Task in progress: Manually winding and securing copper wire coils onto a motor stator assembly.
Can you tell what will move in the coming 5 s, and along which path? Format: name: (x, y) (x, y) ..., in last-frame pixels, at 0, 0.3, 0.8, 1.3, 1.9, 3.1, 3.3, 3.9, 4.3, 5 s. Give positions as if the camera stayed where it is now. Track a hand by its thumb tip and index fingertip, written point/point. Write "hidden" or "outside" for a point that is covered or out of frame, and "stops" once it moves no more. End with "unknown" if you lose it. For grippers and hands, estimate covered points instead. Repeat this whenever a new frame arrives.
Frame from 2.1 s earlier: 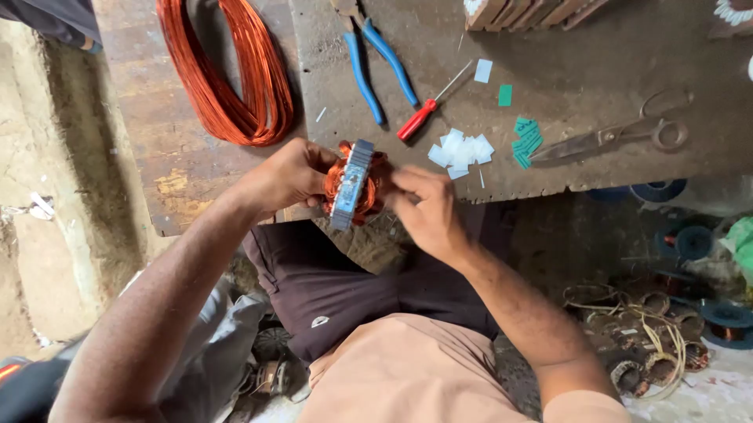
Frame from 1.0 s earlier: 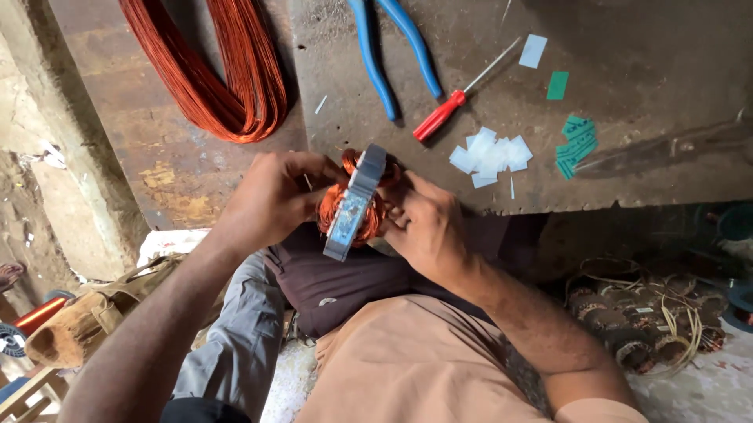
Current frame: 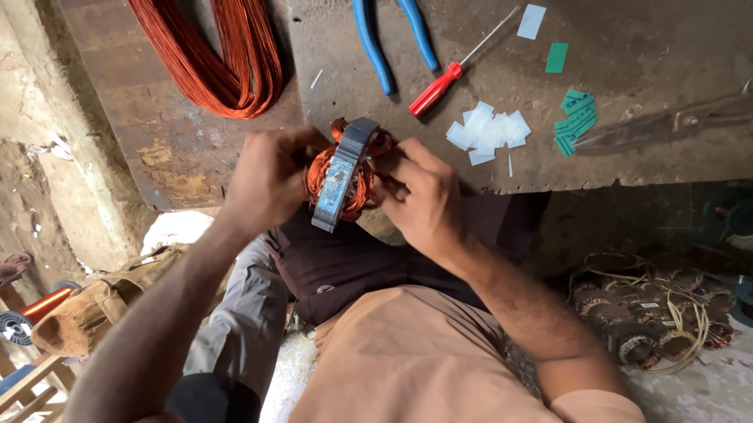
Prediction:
left hand: (336, 160)/(335, 153) (331, 161)/(334, 145) (332, 154)/(335, 140) (335, 149)/(333, 142) (336, 156)/(337, 138) (399, 262)/(398, 249) (389, 263)/(390, 259) (329, 136)/(326, 126) (338, 148)/(339, 133) (340, 151)/(341, 134)
right hand: (373, 183)/(374, 166) (374, 185)/(372, 169) (371, 202)/(365, 193) (367, 204)/(369, 197) (370, 203)/(373, 196) (413, 257)/(420, 246) (410, 270)/(417, 260) (379, 180)/(387, 174) (374, 181)/(383, 173) (383, 177)/(372, 168)

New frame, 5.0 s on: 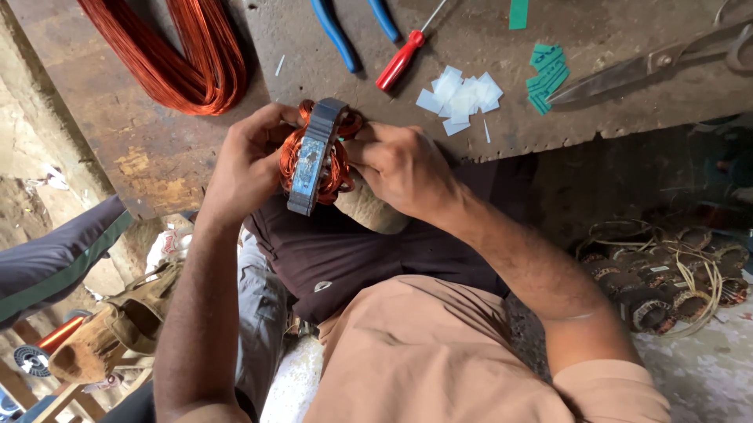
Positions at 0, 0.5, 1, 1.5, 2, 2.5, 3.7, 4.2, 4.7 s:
motor stator with copper coils: (315, 156) (311, 153) (304, 152) (308, 152) (322, 141) (324, 130) (334, 115) (344, 104) (343, 106)
left hand: (310, 142)/(309, 124) (305, 137)/(304, 125) (305, 138)/(298, 127) (308, 140)/(299, 128) (345, 121)/(305, 92) (333, 132)/(326, 105) (357, 94)/(336, 58) (370, 89)/(343, 64) (365, 101)/(341, 69)
right hand: (357, 163)/(345, 155) (367, 178)/(340, 157) (365, 185)/(336, 151) (358, 185)/(338, 152) (344, 195)/(338, 179) (342, 174)/(318, 167) (364, 153)/(354, 146) (361, 148)/(356, 144) (355, 146)/(353, 130)

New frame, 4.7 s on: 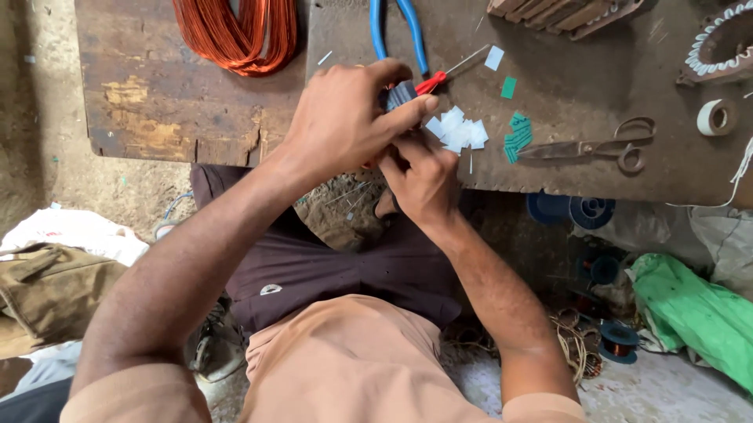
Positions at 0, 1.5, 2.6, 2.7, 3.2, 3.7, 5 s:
motor stator with copper coils: (394, 108) (360, 139) (349, 136) (350, 137) (344, 132) stops
left hand: (426, 106)/(399, 81) (343, 134)/(361, 126) (316, 126)/(327, 105) (328, 124)/(338, 112) (337, 111)/(336, 107) (340, 115)/(339, 111) (347, 118)/(347, 107)
right hand: (383, 147)/(389, 132) (372, 183)/(386, 161) (374, 157)/(379, 149) (373, 158)/(380, 148) (365, 169)/(368, 168) (358, 169)/(357, 163) (364, 166)/(365, 164)

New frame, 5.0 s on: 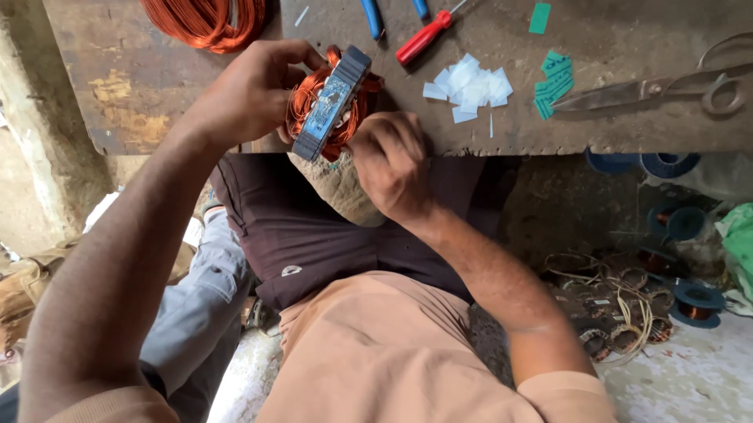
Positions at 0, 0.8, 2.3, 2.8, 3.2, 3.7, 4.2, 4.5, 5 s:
left hand: (328, 92)/(331, 77) (327, 100)/(325, 78) (218, 83)/(220, 83) (296, 66)/(292, 67) (324, 98)/(326, 80) (326, 103)/(329, 91) (324, 99)/(327, 90) (324, 100)/(325, 91) (324, 100)/(327, 80)
right hand: (358, 143)/(357, 141) (428, 114)/(431, 90) (374, 126)/(376, 118) (365, 136)/(372, 132) (366, 132)/(368, 128) (366, 133)/(356, 125) (361, 120)/(360, 129) (364, 116)/(372, 133) (370, 148)/(354, 134)

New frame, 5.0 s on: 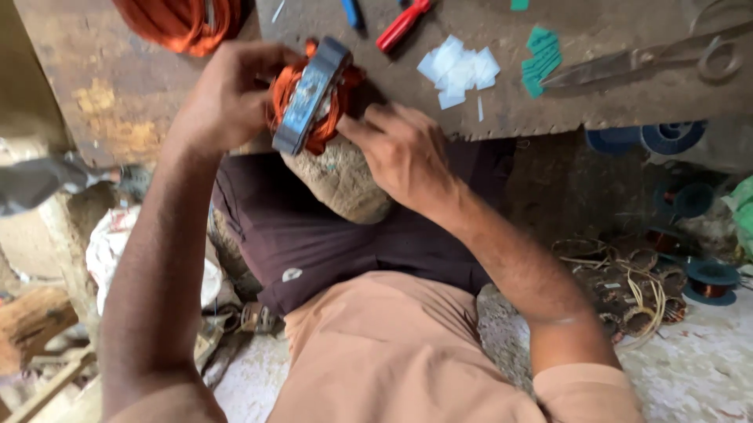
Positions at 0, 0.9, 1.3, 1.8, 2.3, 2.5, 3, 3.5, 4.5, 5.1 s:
motor stator with copper coils: (312, 96) (341, 71) (337, 87) (293, 112) (321, 94) (320, 96) (329, 94) (325, 93) (326, 87) (333, 112)
left hand: (307, 86)/(310, 65) (362, 72)/(360, 39) (364, 74)/(351, 61) (322, 110)/(324, 54) (345, 101)/(342, 66) (345, 112)/(345, 73) (365, 110)/(359, 77) (367, 108)/(359, 75) (369, 89)/(345, 12) (349, 178)/(301, 107)
right hand: (359, 133)/(341, 120) (342, 129)/(343, 120) (353, 136)/(350, 128) (365, 172)/(357, 141) (351, 151)/(325, 125) (350, 152)/(323, 133) (318, 154)/(319, 134) (331, 142)/(321, 137) (350, 159)/(340, 145) (353, 165)/(363, 117)

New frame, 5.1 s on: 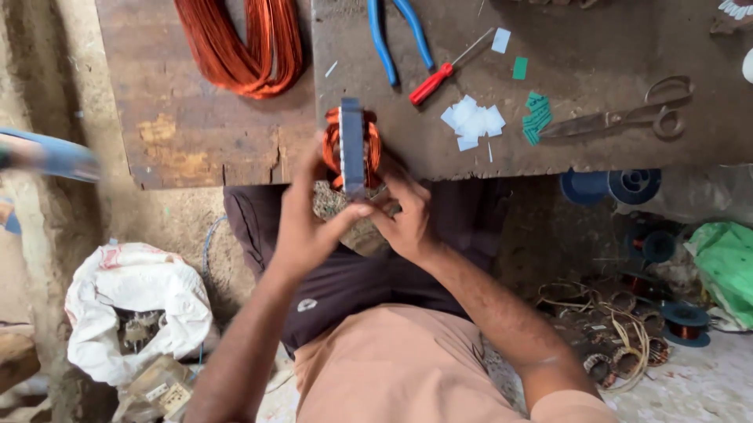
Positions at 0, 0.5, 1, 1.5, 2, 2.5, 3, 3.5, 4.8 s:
motor stator with copper coils: (352, 148) (349, 153) (352, 149) (336, 203) (341, 147) (346, 130) (350, 129) (350, 131) (358, 130)
red-handled screwdriver: (447, 69) (447, 69) (447, 69) (447, 69) (454, 65) (429, 204) (380, 195) (368, 192) hidden
left hand: (364, 204)/(326, 142) (358, 209)/(322, 151) (311, 147)/(326, 70) (278, 149)/(287, 129) (338, 145)/(310, 106) (339, 121)/(320, 79) (353, 127)/(339, 91) (353, 123)/(339, 95) (355, 106)/(362, 91)
right hand: (360, 197)/(373, 155) (381, 204)/(390, 161) (424, 95)/(387, 49) (393, 194)/(370, 137) (430, 90)/(410, 73) (419, 215)/(432, 196) (380, 205)/(371, 179) (361, 192)/(354, 162) (308, 250)/(336, 234)

